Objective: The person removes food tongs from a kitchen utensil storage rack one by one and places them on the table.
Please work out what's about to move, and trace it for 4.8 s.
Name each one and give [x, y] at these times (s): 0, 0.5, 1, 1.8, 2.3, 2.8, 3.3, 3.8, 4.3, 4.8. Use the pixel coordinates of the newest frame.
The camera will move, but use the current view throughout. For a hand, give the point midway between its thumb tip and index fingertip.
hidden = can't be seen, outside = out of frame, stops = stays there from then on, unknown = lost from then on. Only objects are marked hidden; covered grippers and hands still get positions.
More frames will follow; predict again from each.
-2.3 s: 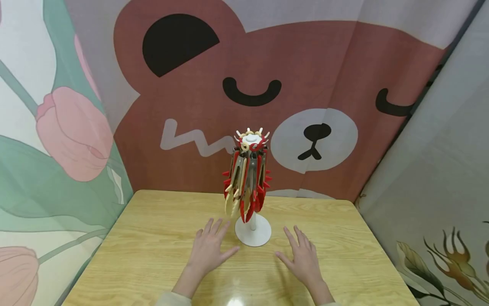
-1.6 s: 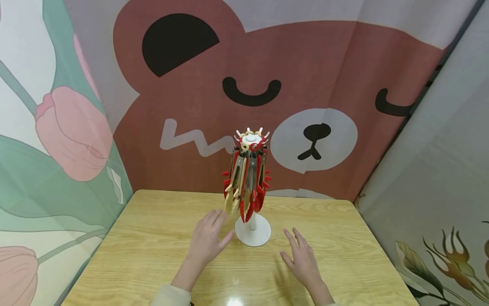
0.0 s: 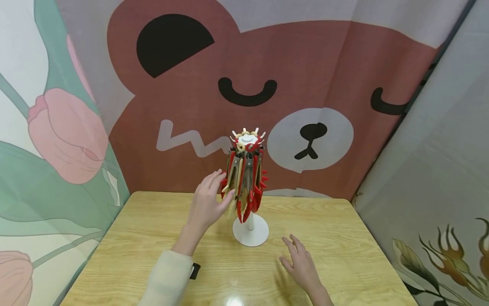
left hand: [231, 183] [235, 173] [239, 153] [245, 142] [249, 139] stops
right hand: [284, 249] [285, 251] [285, 251] [285, 253] [285, 253] [287, 253] [286, 254] [285, 253] [281, 247] [276, 232]

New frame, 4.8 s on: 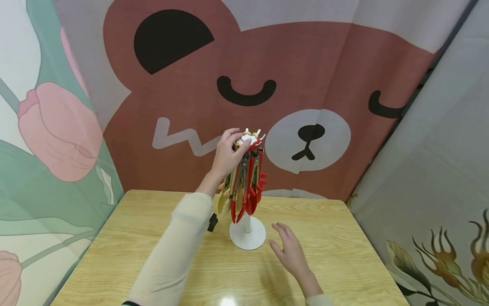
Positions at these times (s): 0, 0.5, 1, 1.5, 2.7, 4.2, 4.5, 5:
right hand: [273, 233] [272, 220] [268, 207] [264, 193] [256, 179] stops

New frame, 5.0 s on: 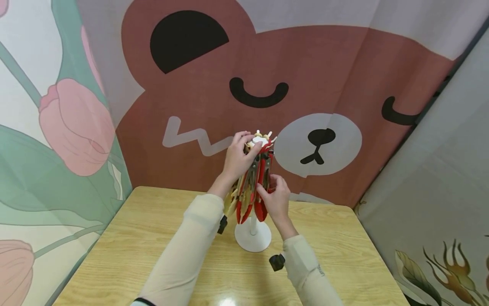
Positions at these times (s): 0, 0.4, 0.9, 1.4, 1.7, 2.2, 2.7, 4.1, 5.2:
red silicone and steel tongs: [264, 183] [265, 185] [266, 187] [267, 188] [269, 189] [270, 190] [271, 189] [277, 189] [287, 199]
right hand: [265, 180] [266, 181] [266, 184] [267, 184] [269, 183] [268, 182] [270, 181] [276, 179] [285, 189]

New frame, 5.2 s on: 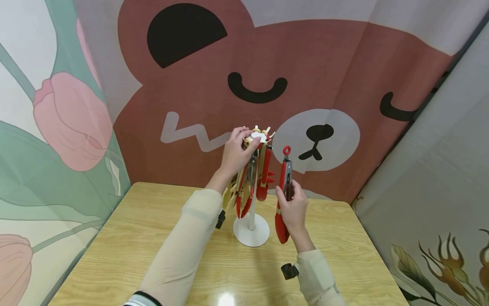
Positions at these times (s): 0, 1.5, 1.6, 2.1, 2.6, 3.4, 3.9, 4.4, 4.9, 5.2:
red silicone and steel tongs: [285, 195] [291, 222] [291, 224] [290, 234] [289, 241] [287, 251] [287, 253] [287, 255] stops
right hand: [284, 185] [289, 211] [289, 213] [288, 223] [287, 228] [285, 240] [285, 244] [286, 247] [286, 251] [285, 252]

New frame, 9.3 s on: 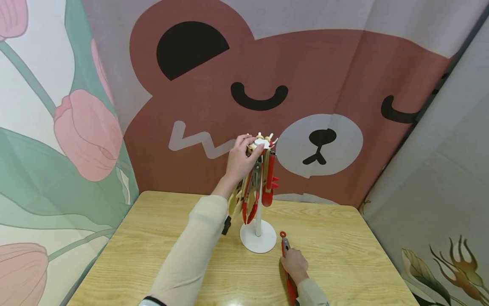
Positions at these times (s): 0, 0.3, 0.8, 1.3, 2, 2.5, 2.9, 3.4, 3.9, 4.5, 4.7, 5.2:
right hand: [289, 261] [288, 259] [288, 248] [287, 238] [291, 203] [283, 189] [279, 183] [275, 181] [272, 181] stops

